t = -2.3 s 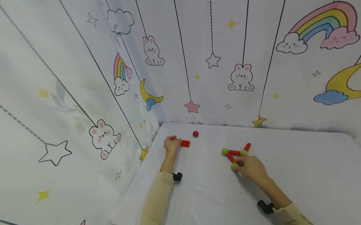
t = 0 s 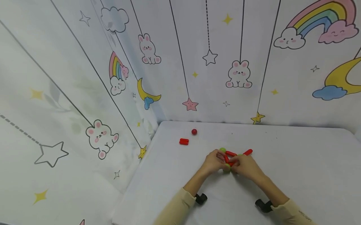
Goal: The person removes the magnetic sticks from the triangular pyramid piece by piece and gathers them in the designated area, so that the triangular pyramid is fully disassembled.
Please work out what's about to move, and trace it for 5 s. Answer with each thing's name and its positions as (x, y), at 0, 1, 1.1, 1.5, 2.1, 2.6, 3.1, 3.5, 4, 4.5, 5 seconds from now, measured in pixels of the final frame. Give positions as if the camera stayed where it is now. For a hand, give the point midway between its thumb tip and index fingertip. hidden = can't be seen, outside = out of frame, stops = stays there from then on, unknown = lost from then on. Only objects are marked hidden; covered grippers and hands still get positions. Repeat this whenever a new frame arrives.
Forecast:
green magnetic ball: (227, 167) (224, 167) (224, 167) (220, 164) (215, 151) (210, 141) (208, 135) (207, 132) (204, 130) (203, 132) (202, 133)
red magnetic stick: (248, 153) (252, 155) (251, 156) (255, 155) stops
left hand: (229, 163) (226, 161) (225, 161) (221, 158) (216, 148) (211, 138) (209, 132) (209, 130) (206, 128) stops

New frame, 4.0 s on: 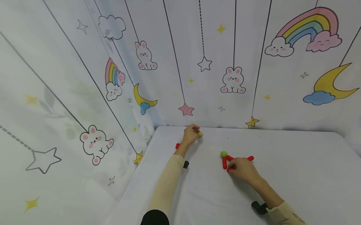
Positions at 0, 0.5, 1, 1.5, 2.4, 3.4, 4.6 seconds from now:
left hand: (202, 132) (201, 133) (200, 134) (200, 134) (203, 134) (230, 162) (230, 163)
right hand: (231, 171) (231, 172) (231, 172) (231, 170) (239, 165) (241, 166) (238, 168)

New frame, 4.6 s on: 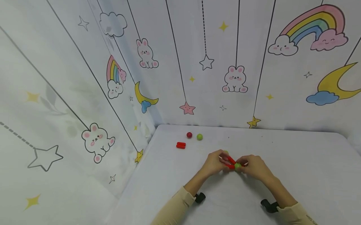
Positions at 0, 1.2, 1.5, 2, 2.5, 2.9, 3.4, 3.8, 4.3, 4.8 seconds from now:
red magnetic stick: (230, 166) (222, 162) (213, 157) (207, 153) (197, 151) (190, 150) (183, 149) (181, 149) stops
left hand: (231, 163) (222, 158) (212, 152) (207, 149) (197, 147) (189, 146) (181, 146) (180, 146) stops

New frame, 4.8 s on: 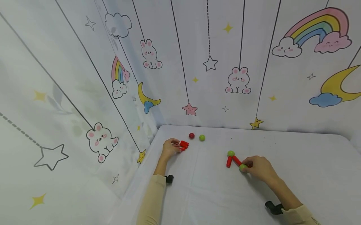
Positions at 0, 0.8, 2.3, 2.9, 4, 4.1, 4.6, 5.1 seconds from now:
red magnetic stick: hidden (240, 176) (232, 175) (232, 175) (232, 174) (232, 174) (230, 171) (230, 170)
left hand: (181, 147) (180, 143) (214, 157) (230, 169) (232, 174) (232, 173) (227, 168) (226, 166)

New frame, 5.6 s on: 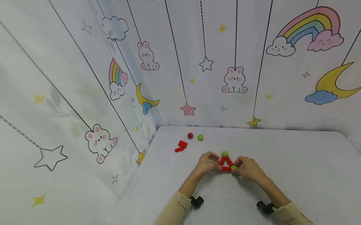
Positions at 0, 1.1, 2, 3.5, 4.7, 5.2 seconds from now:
red magnetic stick: (226, 168) (200, 159) (186, 155) (179, 151) stops
left hand: (222, 164) (197, 157) (182, 154) (174, 149) (176, 147) (189, 149)

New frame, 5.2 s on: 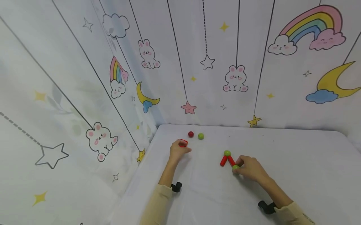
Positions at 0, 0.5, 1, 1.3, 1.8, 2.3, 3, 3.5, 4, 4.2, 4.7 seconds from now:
green magnetic ball: (235, 168) (234, 169) (226, 170) (221, 170) (220, 170) (217, 170) (216, 170) (208, 161) (204, 150) (204, 147) (206, 136)
green magnetic ball: (227, 153) (229, 154) (232, 155) (234, 158) hidden hidden hidden hidden hidden hidden hidden
red magnetic stick: (231, 161) (232, 162) (230, 165) (227, 165) (226, 166) (224, 167) (223, 169) (225, 169) stops
left hand: (190, 147) (207, 154) (215, 161) (219, 165) (220, 167) (220, 169) (218, 167) (209, 158) (206, 148) (205, 145) (207, 135)
right hand: (237, 170) (235, 172) (227, 170) (224, 168) (226, 169) (224, 171) (224, 172) (226, 172) stops

